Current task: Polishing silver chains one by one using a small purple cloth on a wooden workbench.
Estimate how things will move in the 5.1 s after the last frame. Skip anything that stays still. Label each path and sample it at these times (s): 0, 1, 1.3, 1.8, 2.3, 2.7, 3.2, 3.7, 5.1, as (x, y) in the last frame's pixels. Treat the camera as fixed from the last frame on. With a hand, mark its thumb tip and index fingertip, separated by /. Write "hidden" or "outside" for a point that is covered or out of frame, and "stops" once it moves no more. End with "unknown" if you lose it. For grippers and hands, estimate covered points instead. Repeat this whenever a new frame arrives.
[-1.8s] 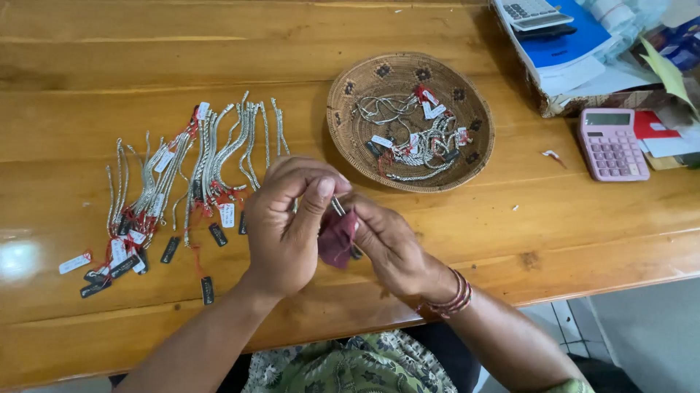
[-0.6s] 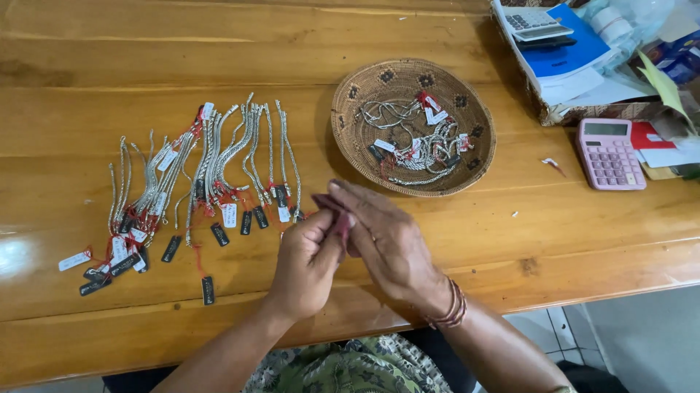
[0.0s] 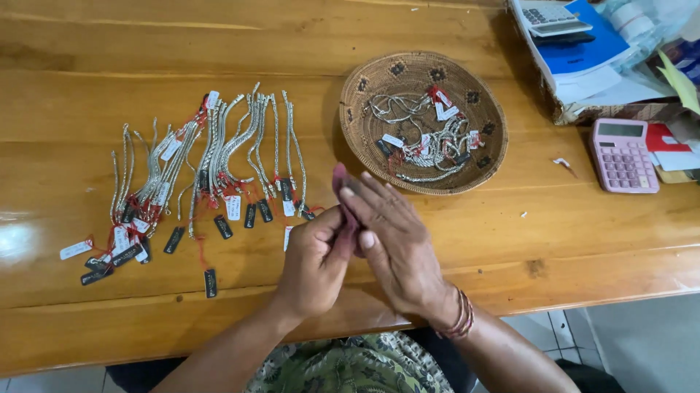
small purple polishing cloth: (345, 207) (379, 219) (380, 214) (364, 231) (333, 184) (314, 186) (319, 236) (318, 233) (505, 124)
silver chain bracelet with tags: hidden (369, 225) (370, 226) (335, 193) (316, 145) (308, 144) stops
left hand: (358, 224)/(364, 236) (372, 235)/(372, 256) (370, 235)/(377, 251) (326, 132)/(341, 139) (300, 108)/(301, 102) (302, 102)/(300, 99) (302, 172)/(299, 149) (315, 187)/(304, 156) (436, 154)/(432, 168)
right hand: (368, 236)/(348, 193) (382, 226)/(376, 225) (379, 229)/(376, 219) (332, 239)/(346, 234) (332, 184)/(335, 185) (315, 182)/(323, 183) (305, 238)/(315, 227) (303, 239)/(317, 222) (494, 115)/(489, 113)

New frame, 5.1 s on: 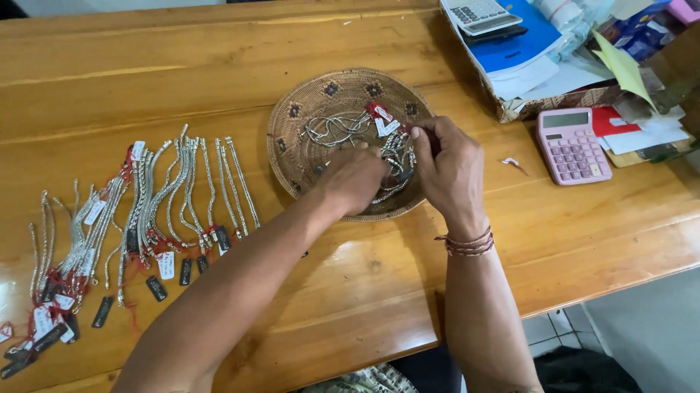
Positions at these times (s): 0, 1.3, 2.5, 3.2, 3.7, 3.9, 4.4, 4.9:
small purple polishing cloth: (431, 140) hidden (380, 227) (364, 226) (323, 252) (305, 263) (320, 223) (275, 249)
silver chain bracelet with tags: hidden (384, 197) (327, 245) (348, 256) (287, 260) (288, 256) (312, 282) (303, 304)
left hand: (375, 175)/(375, 189) (328, 237)/(340, 247) (288, 247)/(300, 243) (306, 255)/(314, 249) (280, 242)/(301, 232) (289, 244)/(308, 245) (280, 249)/(307, 256) (288, 262)/(307, 283)
right hand: (419, 132)/(414, 130) (435, 170)/(420, 174) (362, 252)/(358, 243) (349, 236)/(347, 229) (292, 282)/(304, 278) (292, 274)/(299, 271) (321, 226)/(309, 212) (268, 259)/(269, 249)

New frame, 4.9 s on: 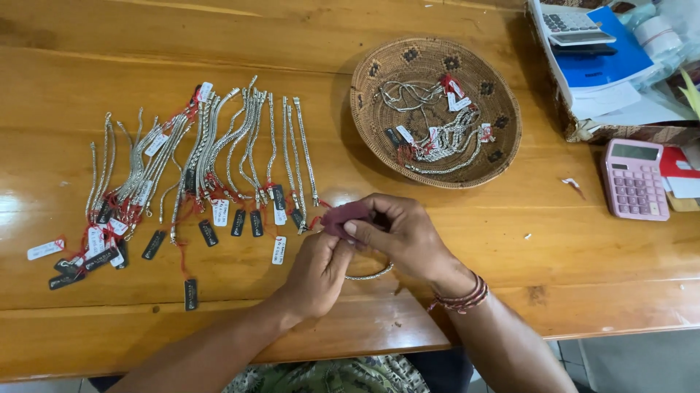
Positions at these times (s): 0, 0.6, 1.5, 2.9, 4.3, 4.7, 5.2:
small purple polishing cloth: (346, 217) (347, 210) (362, 188) (353, 203) (350, 207) (346, 221) (354, 220)
silver chain bracelet with tags: (361, 277) (360, 280) (357, 273) (349, 268) (360, 265) stops
left hand: (349, 233)/(362, 257) (353, 229)/(364, 251) (343, 222)/(360, 234) (335, 214)/(346, 233) (350, 233)/(353, 248) (352, 226)/(346, 256) (357, 234)/(351, 264)
right hand: (338, 225)/(338, 216) (351, 217)/(348, 221) (376, 189)/(360, 193) (373, 194)/(360, 203) (359, 198)/(356, 214) (350, 213)/(355, 220) (360, 194)/(352, 214)

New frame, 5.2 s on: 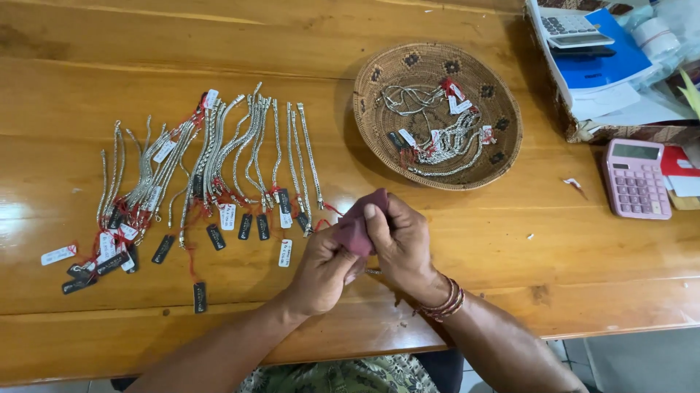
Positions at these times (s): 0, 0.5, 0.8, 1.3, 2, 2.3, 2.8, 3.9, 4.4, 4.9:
small purple polishing cloth: (360, 223) (352, 222) (357, 221) (357, 219) (346, 222) (347, 219) (341, 213) (363, 188) (349, 208) (359, 204)
silver chain bracelet with tags: (370, 271) (360, 276) (360, 273) (365, 271) (366, 272) (365, 271) (358, 271) stops
left hand: (363, 236)/(358, 265) (356, 225)/(354, 250) (357, 222)/(373, 229) (366, 231)/(371, 233) (365, 236)/(365, 252) (355, 239)/(355, 257) (345, 225)/(348, 251) (335, 217)/(356, 223) (334, 217)/(359, 209) (339, 224)/(358, 198)
right hand: (365, 197)/(358, 217) (360, 209)/(353, 216) (356, 208)/(357, 219) (365, 201)/(361, 221) (364, 212)/(358, 224) (361, 206)/(363, 222) (350, 226)/(350, 231) (383, 195)/(375, 204) (365, 214)/(359, 242) (355, 218)/(352, 218)

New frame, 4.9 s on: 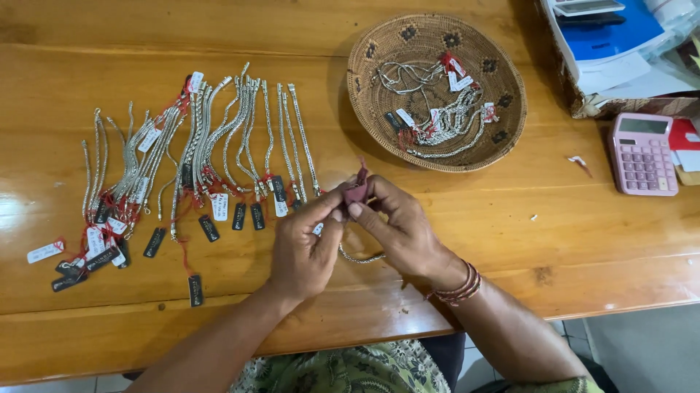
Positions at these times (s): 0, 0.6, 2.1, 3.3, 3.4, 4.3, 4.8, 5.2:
small purple polishing cloth: (357, 190) (349, 195) (358, 199) (351, 230) (339, 226) (337, 235) (331, 226) (331, 231)
silver chain bracelet with tags: (352, 258) (353, 237) (356, 239) (344, 201) (351, 239) (331, 207) (326, 205) (332, 202)
left hand: (336, 212)/(355, 184) (337, 198)/(340, 192) (334, 201)/(338, 203) (338, 198)/(343, 198) (340, 197)/(346, 199) (325, 187)/(330, 189) (314, 182)/(320, 185) (320, 184)/(328, 190)
right hand: (353, 205)/(349, 205) (353, 204)/(350, 210) (369, 193)/(369, 190) (345, 203)/(347, 230) (333, 214)/(331, 219) (336, 210)/(332, 227) (339, 206)/(331, 218) (336, 208)/(327, 223)

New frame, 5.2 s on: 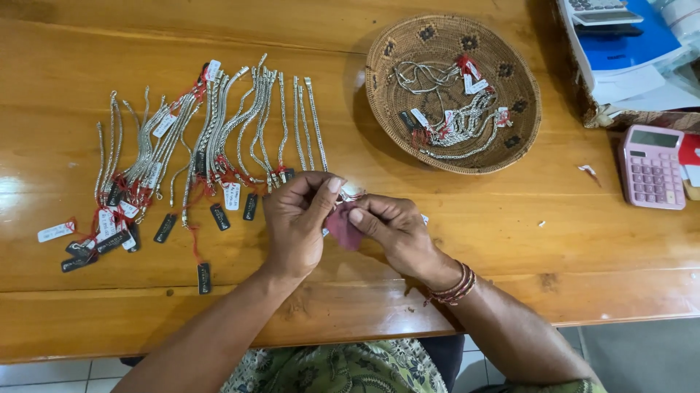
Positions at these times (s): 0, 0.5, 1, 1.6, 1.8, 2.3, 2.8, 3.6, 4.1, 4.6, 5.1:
small purple polishing cloth: (343, 226) (353, 226) (351, 230) (340, 232) (343, 227) (353, 223) (359, 207) (382, 181) (355, 210) (348, 216) (353, 229)
silver chain bracelet with tags: (346, 198) (350, 200) (345, 199) (333, 196) (350, 195) (333, 192) (341, 202) (350, 195) (343, 189) (336, 187) (330, 193)
left hand: (335, 179)/(342, 185) (342, 187)/(351, 189) (338, 180)/(343, 189) (318, 164)/(316, 184) (345, 186)/(340, 201) (308, 159)/(318, 171) (337, 179)/(330, 173) (317, 174)/(315, 169) (349, 192)/(344, 191) (315, 165)/(308, 163) (308, 160)/(300, 159)
right hand: (349, 204)/(340, 218) (356, 205)/(352, 225) (353, 210)/(348, 230) (346, 212)/(338, 227) (345, 206)/(337, 218) (355, 201)/(341, 217) (346, 205)/(345, 195) (402, 165)/(397, 150) (356, 205)/(366, 187) (345, 207)/(340, 219) (347, 214)/(342, 231)

